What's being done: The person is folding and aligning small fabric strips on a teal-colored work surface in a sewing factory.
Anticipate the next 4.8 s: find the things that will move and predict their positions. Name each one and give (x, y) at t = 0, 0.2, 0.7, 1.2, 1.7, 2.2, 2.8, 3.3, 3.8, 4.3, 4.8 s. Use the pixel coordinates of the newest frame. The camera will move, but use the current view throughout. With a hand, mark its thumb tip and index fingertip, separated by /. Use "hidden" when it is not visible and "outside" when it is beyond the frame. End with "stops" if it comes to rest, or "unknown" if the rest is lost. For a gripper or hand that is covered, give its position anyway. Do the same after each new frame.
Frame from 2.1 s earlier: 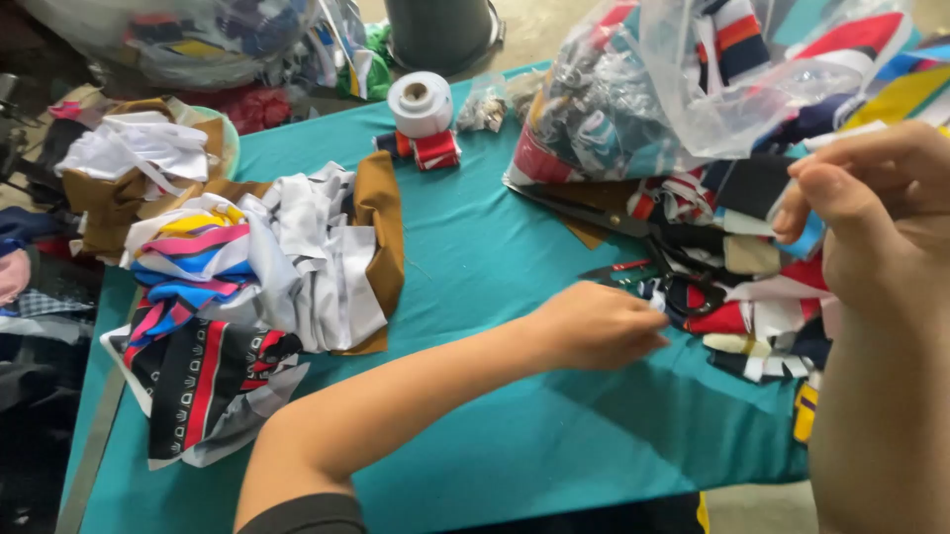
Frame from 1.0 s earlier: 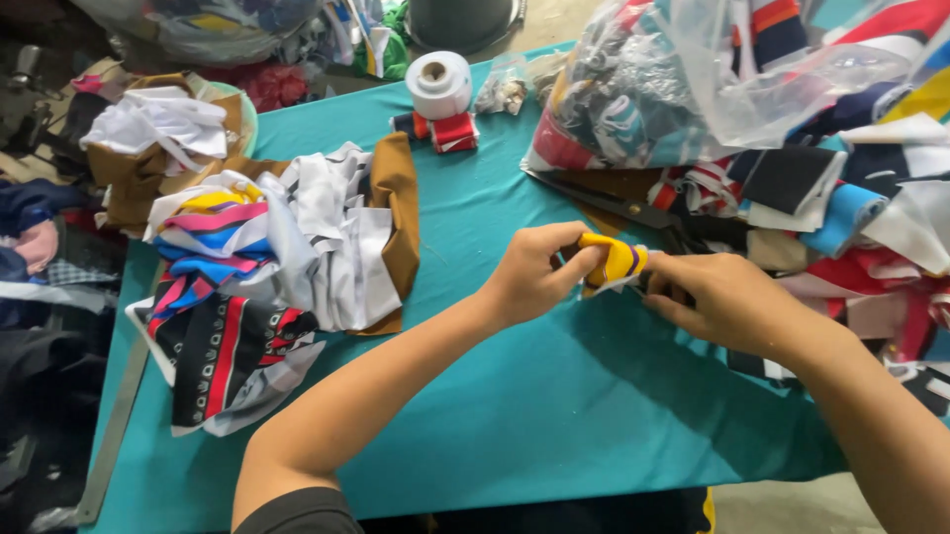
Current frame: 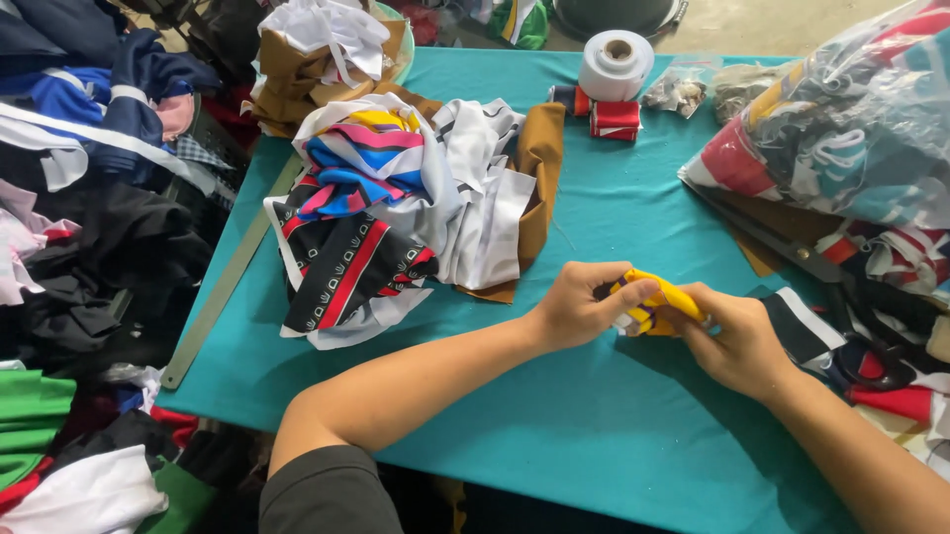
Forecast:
yellow and white fabric strips with purple stripe: (656, 306) (674, 303) (885, 215) (751, 246) (662, 260) (643, 277) (671, 305) (663, 313) (704, 310) (691, 285) (695, 268)
left hand: (649, 288)/(617, 309) (652, 290)/(641, 305) (660, 307)/(651, 307) (666, 322)/(656, 333) (636, 255)/(673, 248) (615, 279)/(642, 236) (663, 299)/(698, 257) (598, 217)/(621, 196) (597, 272)/(634, 213) (707, 388)/(737, 300) (668, 157)/(704, 127)
right hand: (670, 318)/(659, 297) (699, 308)/(680, 290) (892, 220)/(912, 211) (746, 258)/(727, 213) (629, 354)/(604, 339) (669, 306)/(690, 250) (619, 361)/(628, 376) (707, 416)/(695, 441) (794, 352)/(764, 351) (685, 334)/(683, 321) (709, 342)/(710, 344)

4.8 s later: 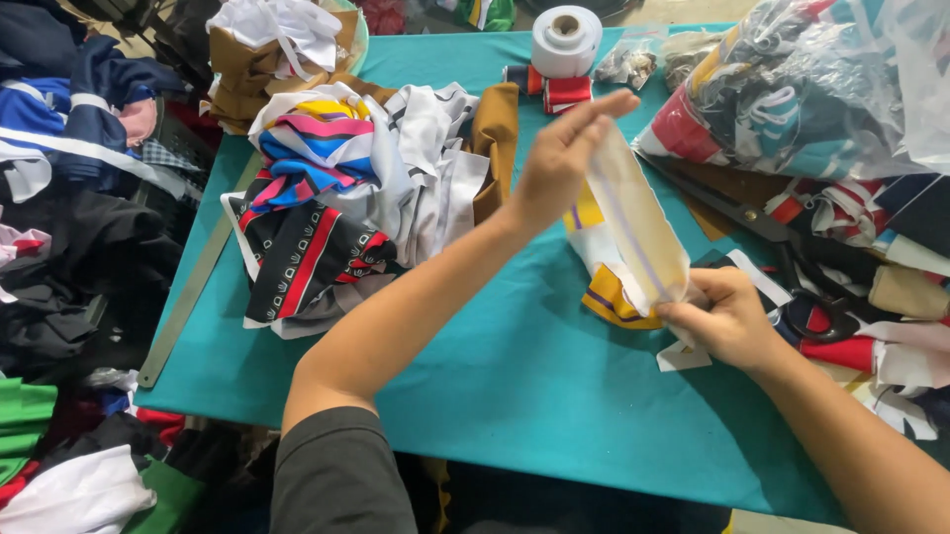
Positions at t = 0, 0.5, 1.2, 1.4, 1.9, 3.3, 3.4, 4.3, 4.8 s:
yellow and white fabric strips with purple stripe: (631, 230) (604, 203) (573, 215) (627, 263) (652, 262) (625, 226) (625, 228) (594, 247) (596, 246)
left hand: (601, 123)/(633, 91) (510, 119)/(518, 65) (474, 77)/(456, 10) (598, 186)/(627, 168) (626, 265)/(636, 261) (571, 216)/(604, 181) (575, 219)/(603, 183) (586, 187)/(606, 164) (582, 204)/(618, 196)
right hand: (654, 303)/(656, 305) (696, 286)/(683, 283) (668, 281)/(655, 270) (662, 271)/(665, 274) (693, 243)/(678, 252) (691, 256)/(686, 246) (698, 260)/(697, 219) (663, 289)/(641, 249) (644, 287)/(619, 266)

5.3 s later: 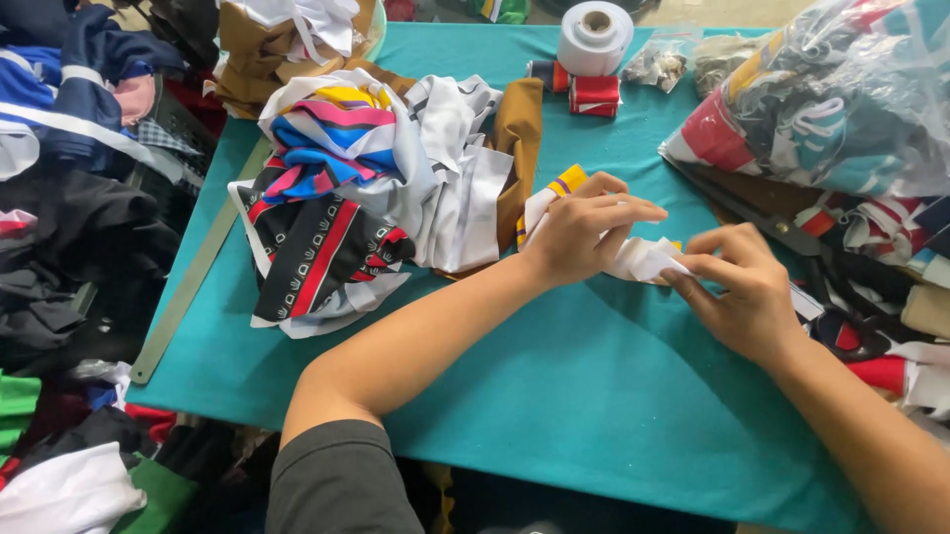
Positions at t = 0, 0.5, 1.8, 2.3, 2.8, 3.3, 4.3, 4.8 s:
yellow and white fabric strips with purple stripe: (631, 258) (609, 231) (609, 226) (610, 227) (595, 219) (595, 219) (712, 270) (738, 288)
left hand: (628, 214)/(660, 218) (660, 243)/(675, 220) (666, 264)/(687, 222) (660, 246)/(669, 213) (680, 272)/(708, 213) (669, 254)/(679, 186) (630, 214)/(636, 207) (582, 270)/(599, 232)
right hand: (665, 273)/(669, 271) (675, 268)/(666, 264) (678, 258)/(700, 251) (691, 246)/(716, 244) (683, 243)/(678, 288) (691, 258)/(673, 256) (837, 305)/(831, 313) (877, 330)/(884, 321)

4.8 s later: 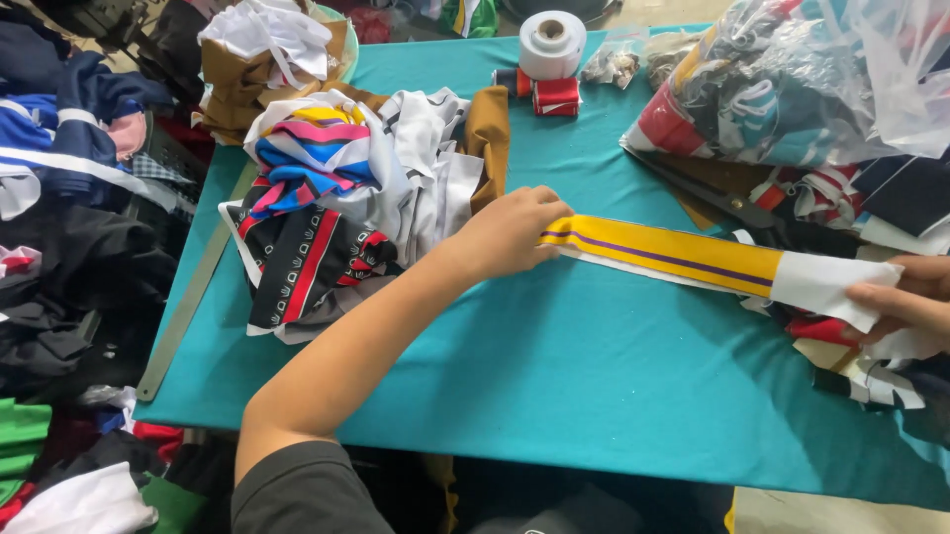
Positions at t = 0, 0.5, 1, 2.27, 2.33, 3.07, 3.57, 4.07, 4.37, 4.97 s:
yellow and white fabric strips with purple stripe: (705, 261) (702, 237) (677, 250) (649, 256) (649, 258) (650, 254) (623, 264) (628, 260) (638, 255) (598, 264)
left hand: (558, 256)/(570, 220) (528, 229)/(530, 227) (478, 250)/(475, 239) (467, 297)/(459, 295) (469, 298)/(465, 291) (456, 296)/(462, 293) (437, 315)/(443, 291) (437, 301)/(454, 279) (562, 284)/(571, 290) (671, 321)/(691, 246)
right hand: (840, 290)/(847, 282) (865, 243)/(875, 241) (847, 237)/(868, 233) unknown

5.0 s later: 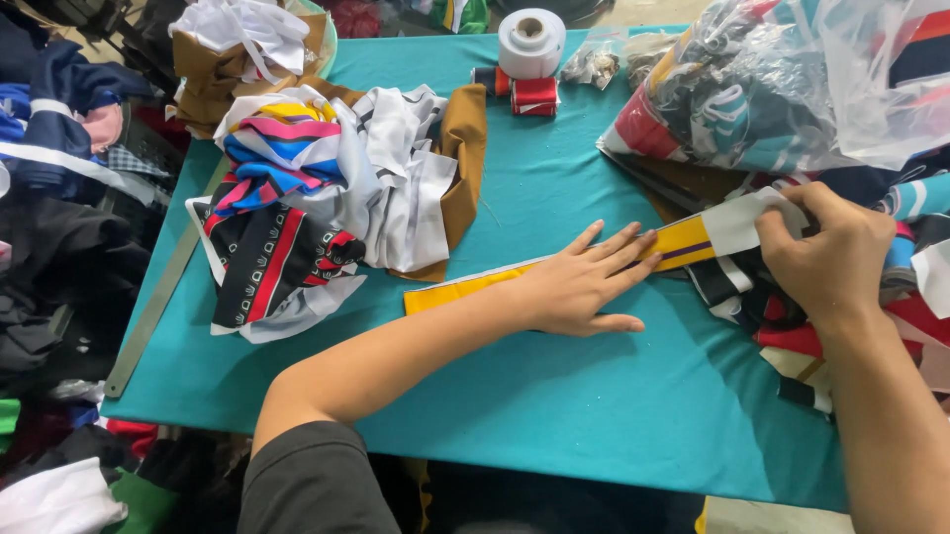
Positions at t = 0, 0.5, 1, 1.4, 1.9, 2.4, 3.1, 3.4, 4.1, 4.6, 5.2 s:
yellow and white fabric strips with purple stripe: (572, 270) (596, 268) (518, 287) (473, 298) (471, 295) (494, 289) stops
left hand: (639, 329)/(662, 254) (494, 296)/(495, 276) (433, 289)/(437, 283) (411, 292)/(418, 285) (420, 283)/(424, 280) (428, 347)/(428, 313) (432, 335)/(425, 321) (429, 319)/(424, 320) (430, 327)/(425, 327) (430, 321)/(423, 323) (430, 317)/(430, 311)
right hand: (771, 209)/(781, 204) (761, 206)/(774, 199) (570, 233)/(570, 233) (474, 282)/(471, 275) (468, 307)/(470, 297) (596, 226)/(588, 220) (608, 213)/(595, 197) (636, 241)/(590, 219) (577, 250)/(569, 251) stops

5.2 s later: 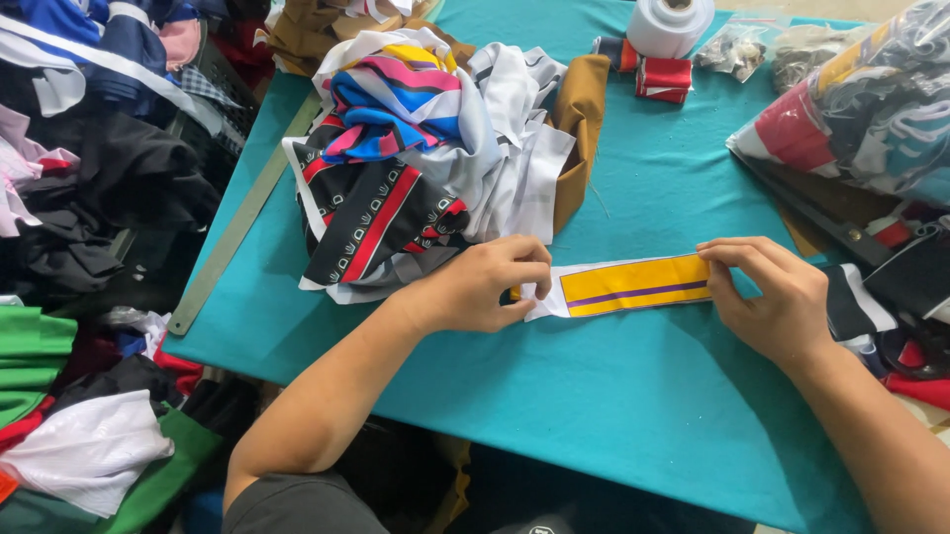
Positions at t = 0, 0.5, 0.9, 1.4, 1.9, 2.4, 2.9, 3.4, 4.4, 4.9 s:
yellow and white fabric strips with purple stripe: (617, 286) (618, 286) (618, 285) (616, 287) (603, 289) (602, 287) (601, 286) (611, 282) (625, 279) (645, 277)
left hand: (535, 304)/(539, 299) (525, 323)/(529, 322) (533, 317)/(525, 316) (517, 310)/(513, 311) (531, 323)/(494, 309) (519, 291)/(512, 281) (518, 286)/(513, 279) (531, 283)/(529, 276) (541, 286)/(539, 275) (544, 268)/(551, 259)
right hand: (709, 258)/(704, 261) (707, 260)/(704, 262) (705, 262)/(704, 262) (708, 261)/(706, 263) (686, 272)/(690, 259) (684, 264)/(686, 253) (684, 268)/(701, 265) (702, 257)/(705, 256) (717, 259)/(712, 249) (741, 256)/(732, 240)

